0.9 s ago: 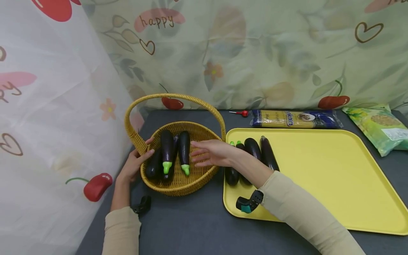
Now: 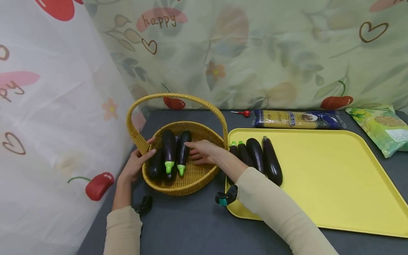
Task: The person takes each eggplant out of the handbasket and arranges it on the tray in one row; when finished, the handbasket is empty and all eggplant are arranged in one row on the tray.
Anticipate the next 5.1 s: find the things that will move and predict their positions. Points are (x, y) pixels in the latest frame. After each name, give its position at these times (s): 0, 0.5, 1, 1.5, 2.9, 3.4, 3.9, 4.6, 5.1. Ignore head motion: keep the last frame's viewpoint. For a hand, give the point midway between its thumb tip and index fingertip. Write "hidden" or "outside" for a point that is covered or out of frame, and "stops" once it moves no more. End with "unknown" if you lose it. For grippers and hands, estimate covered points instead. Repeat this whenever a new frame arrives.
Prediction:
dark purple eggplant with green cap: (184, 151) (182, 151) (180, 151) (182, 152) (202, 155) (211, 162) (225, 176) (269, 170) (287, 156)
right hand: (189, 143) (184, 145) (180, 148) (180, 148) (205, 148) (214, 154) (226, 168) (268, 162) (287, 150)

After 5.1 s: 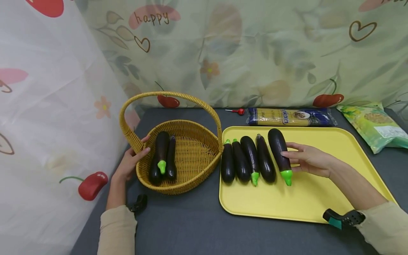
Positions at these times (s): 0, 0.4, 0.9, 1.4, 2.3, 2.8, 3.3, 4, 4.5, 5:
right hand: (280, 147) (280, 147) (276, 148) (278, 148) (267, 144) (231, 148) (198, 149) (181, 147) (176, 148) (171, 152)

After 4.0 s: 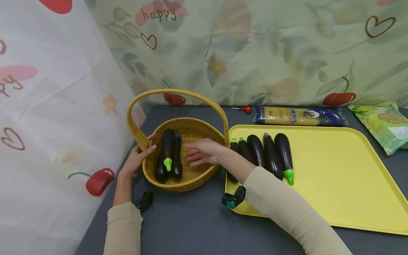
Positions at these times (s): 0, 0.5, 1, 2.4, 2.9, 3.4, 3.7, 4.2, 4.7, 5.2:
long purple eggplant with pale tip: (177, 156) (177, 156) (177, 157) (188, 151) (191, 148) (193, 152) (196, 158) (209, 171) (233, 181) (257, 182)
right hand: (186, 145) (181, 146) (176, 151) (186, 147) (191, 140) (195, 143) (198, 149) (209, 161) (232, 171) (256, 171)

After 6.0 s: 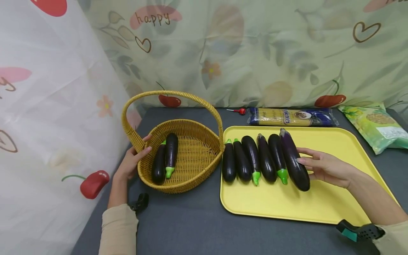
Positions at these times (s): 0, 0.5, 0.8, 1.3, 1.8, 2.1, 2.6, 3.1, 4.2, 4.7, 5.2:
right hand: (293, 152) (295, 150) (293, 152) (291, 153) (292, 151) (296, 147) (289, 138) (246, 144) (188, 145) (185, 141) (183, 141)

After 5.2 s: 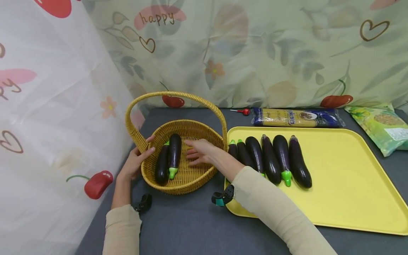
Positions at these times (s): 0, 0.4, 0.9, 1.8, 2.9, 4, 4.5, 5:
plump purple eggplant with green cap: (175, 154) (175, 154) (173, 152) (173, 152) (185, 152) (243, 170) (281, 168) (314, 156)
right hand: (187, 141) (181, 144) (177, 145) (174, 148) (190, 145) (245, 163) (283, 160) (315, 150)

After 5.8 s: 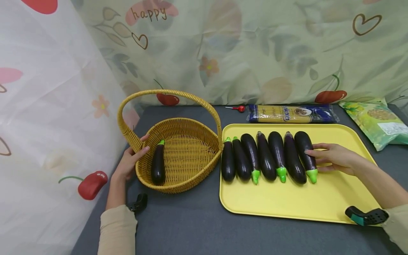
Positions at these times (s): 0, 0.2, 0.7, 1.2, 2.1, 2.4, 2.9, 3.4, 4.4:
right hand: (304, 148) (304, 147) (311, 140) (299, 134) (238, 144) (214, 148) (186, 147) (175, 148) (163, 157)

